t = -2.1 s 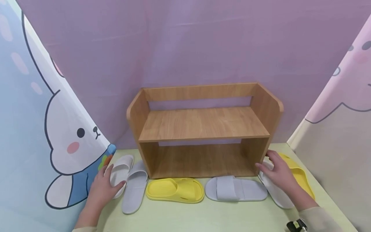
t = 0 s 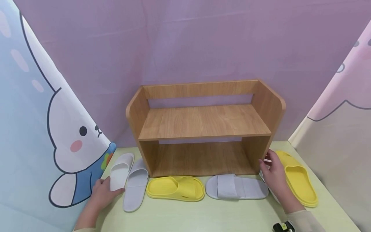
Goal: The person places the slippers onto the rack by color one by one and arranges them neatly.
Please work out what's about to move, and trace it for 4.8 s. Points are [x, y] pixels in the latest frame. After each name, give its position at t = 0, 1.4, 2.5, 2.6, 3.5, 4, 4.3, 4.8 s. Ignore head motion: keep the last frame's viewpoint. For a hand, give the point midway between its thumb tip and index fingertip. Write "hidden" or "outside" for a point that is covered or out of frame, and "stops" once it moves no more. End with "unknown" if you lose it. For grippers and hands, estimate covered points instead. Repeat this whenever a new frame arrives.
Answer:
white slipper: [121, 173] [116, 160] [114, 142] [113, 142] [106, 129] [104, 120] [105, 116] [123, 112]
left hand: [114, 183] [109, 172] [108, 155] [107, 155] [98, 141] [94, 136] [95, 132] [112, 127]

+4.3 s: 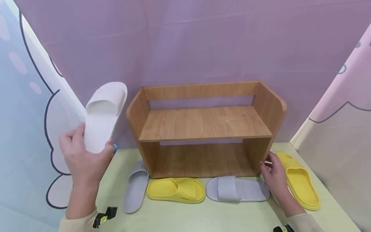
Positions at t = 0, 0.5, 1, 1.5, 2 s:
white slipper: [104, 117] [122, 113] [140, 112] [152, 114] [158, 119]
left hand: [96, 133] [112, 128] [131, 125] [145, 126] [151, 129]

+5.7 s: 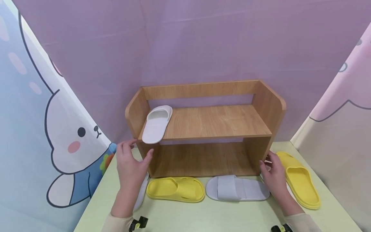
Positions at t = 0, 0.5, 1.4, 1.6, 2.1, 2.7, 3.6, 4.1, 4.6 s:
left hand: [142, 146] [140, 149] [141, 152] [143, 153] stops
right hand: [261, 156] [262, 156] [262, 155] [262, 155] [261, 155] [261, 156] [275, 180] [279, 184] [279, 187]

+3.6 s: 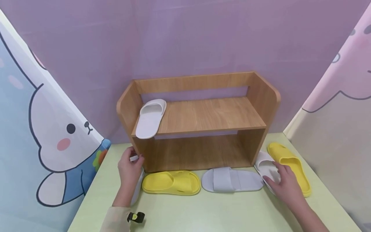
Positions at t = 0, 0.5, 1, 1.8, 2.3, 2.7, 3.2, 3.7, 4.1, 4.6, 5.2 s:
white slipper: [268, 172] [268, 172] [268, 172] [268, 170] [267, 169] [268, 165] [275, 156] [283, 146] [286, 139] [290, 129] [295, 120]
right hand: [269, 171] [273, 175] [272, 178] [268, 181] [268, 179] [270, 174] [276, 167] [283, 159] [286, 152] [289, 143] [295, 137]

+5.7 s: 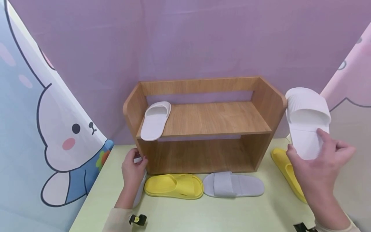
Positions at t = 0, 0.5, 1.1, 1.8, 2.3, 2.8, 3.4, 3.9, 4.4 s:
white slipper: [308, 122] [309, 120] [274, 121] [239, 123] [220, 123] [210, 124] [199, 121] [195, 119] [190, 118]
right hand: [305, 139] [305, 138] [275, 139] [241, 137] [224, 136] [215, 135] [201, 129] [195, 126] [188, 127]

